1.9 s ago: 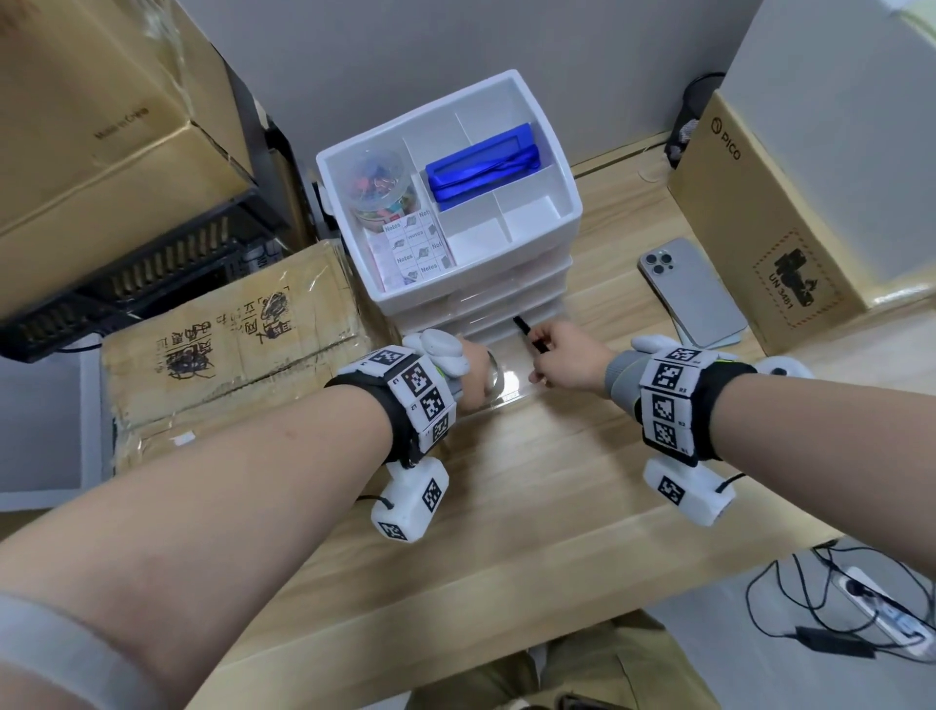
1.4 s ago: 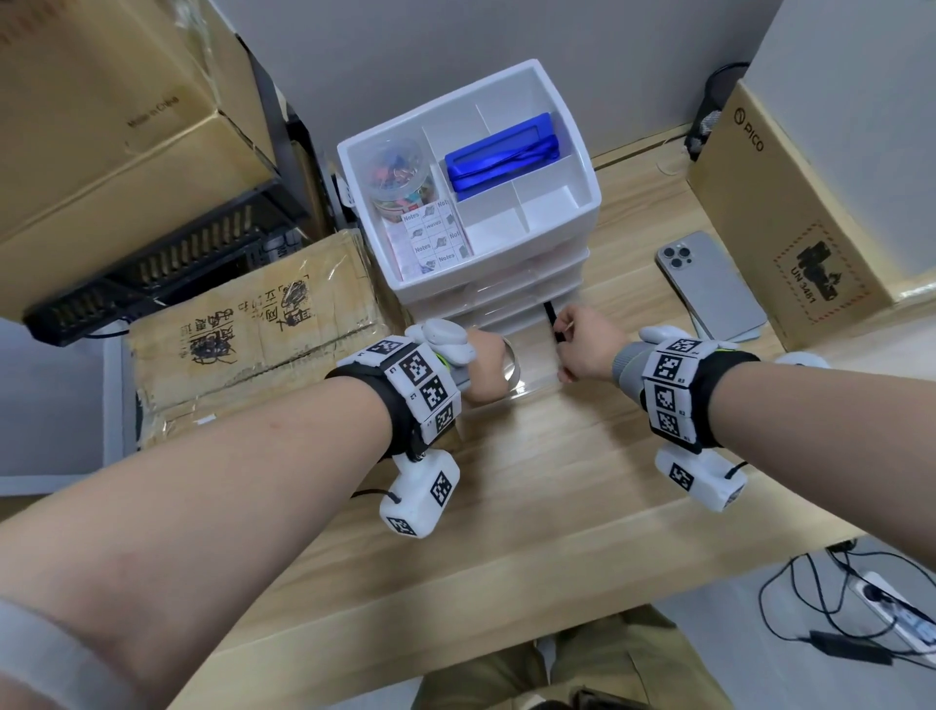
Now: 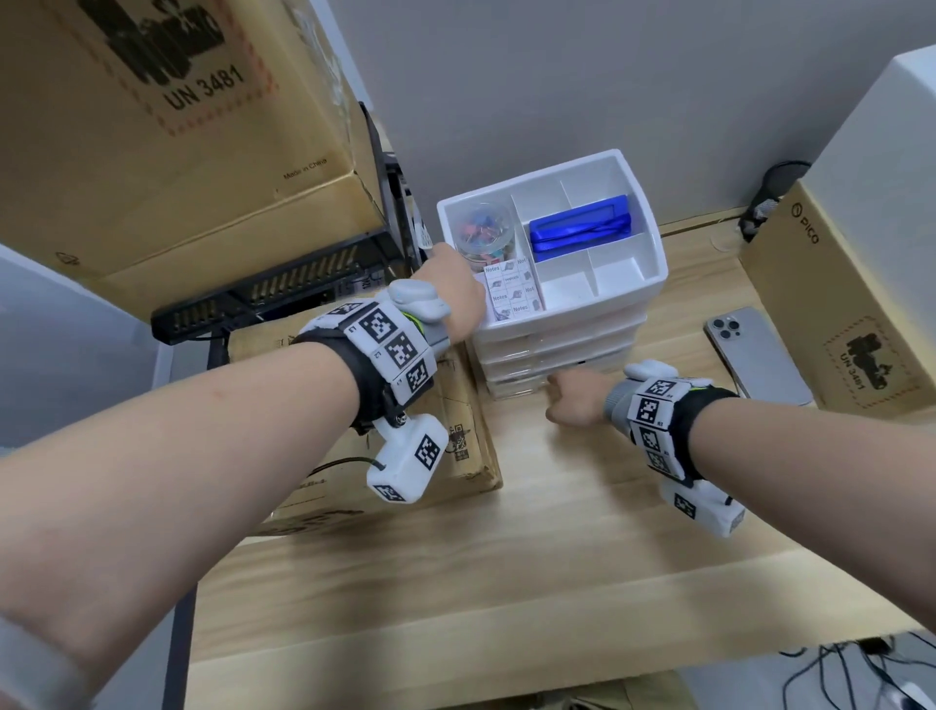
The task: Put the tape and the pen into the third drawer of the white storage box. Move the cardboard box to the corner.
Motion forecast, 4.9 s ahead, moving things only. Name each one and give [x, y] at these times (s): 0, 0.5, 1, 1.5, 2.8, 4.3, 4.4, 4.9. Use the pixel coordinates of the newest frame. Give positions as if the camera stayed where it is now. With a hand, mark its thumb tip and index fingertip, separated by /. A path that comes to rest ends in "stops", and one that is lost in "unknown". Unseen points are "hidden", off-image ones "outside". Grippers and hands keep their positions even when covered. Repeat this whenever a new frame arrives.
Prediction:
taped cardboard box: [373, 432] [373, 432] [375, 395] [356, 406] [327, 472] outside outside hidden
left hand: [468, 277]/[448, 268] [469, 283]/[447, 265] [361, 298]/[351, 314] [273, 391]/[256, 434] [237, 475]/[274, 487] unknown
right hand: [557, 411]/[554, 389] [552, 409]/[554, 387] [444, 342]/[451, 388] [395, 367]/[439, 374] [351, 433]/[387, 434] outside outside unknown

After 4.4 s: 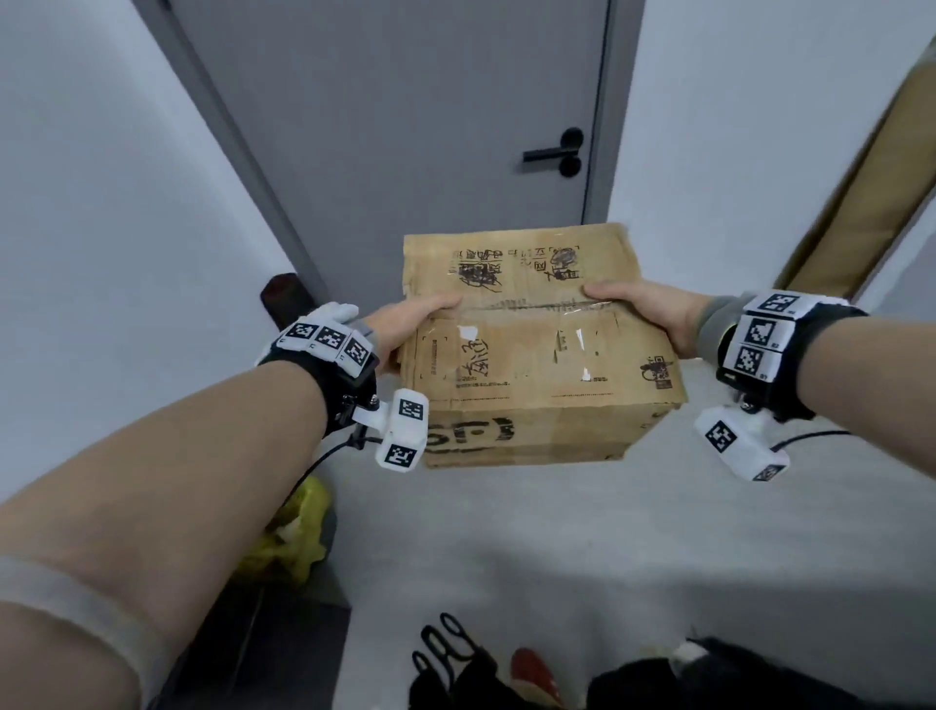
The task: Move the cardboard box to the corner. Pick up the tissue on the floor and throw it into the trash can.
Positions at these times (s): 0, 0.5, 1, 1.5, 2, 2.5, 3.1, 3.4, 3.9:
taped cardboard box: [534, 334] [308, 279] [254, 301] [300, 368] [321, 413] [322, 435] [310, 423] [310, 423] hidden
left hand: [469, 297]/[458, 328] [246, 275]/[245, 310] [207, 309]/[211, 338] [270, 380]/[270, 406] [307, 426]/[309, 440] [310, 448]/[310, 461] [281, 420]/[289, 426] [264, 434]/[272, 438] [382, 560]/[388, 556]
right hand: [583, 295]/[583, 318] [326, 237]/[337, 257] [254, 264]/[269, 276] [289, 343]/[299, 348] [316, 392]/[320, 394] [317, 413]/[323, 414] [305, 397]/[310, 393] [274, 418]/[278, 417] [348, 533]/[349, 531]

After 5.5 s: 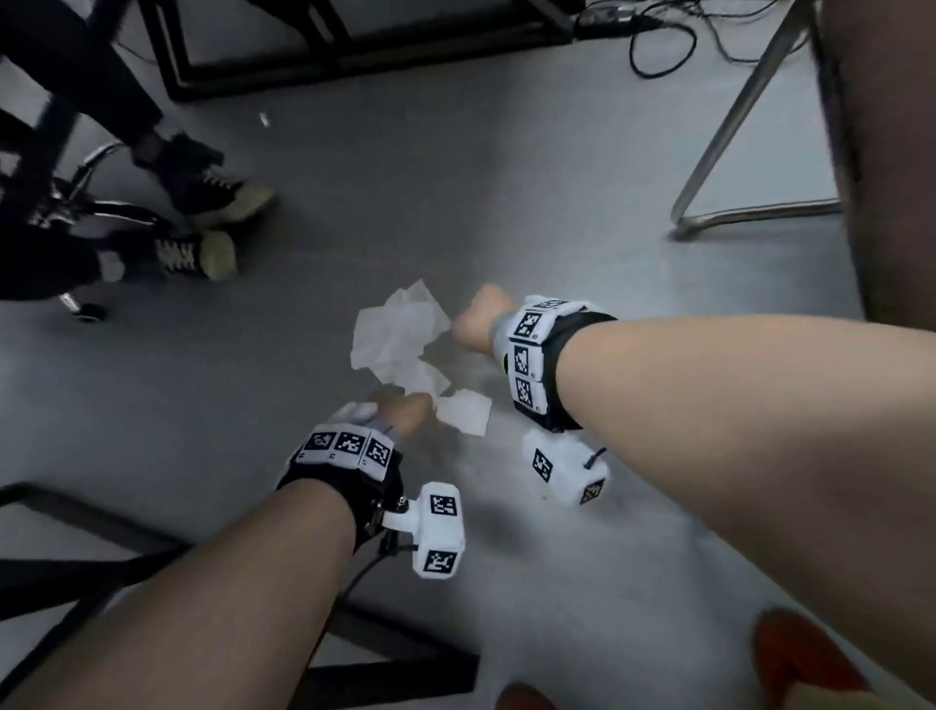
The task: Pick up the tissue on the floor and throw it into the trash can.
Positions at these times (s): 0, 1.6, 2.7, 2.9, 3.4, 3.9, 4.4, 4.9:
white tissue: [409, 351] [447, 379] hidden hidden hidden hidden hidden hidden
left hand: [426, 404]/[410, 412] [440, 374]/[434, 360] unknown
right hand: [457, 320]/[462, 314] [476, 397]/[476, 390] unknown

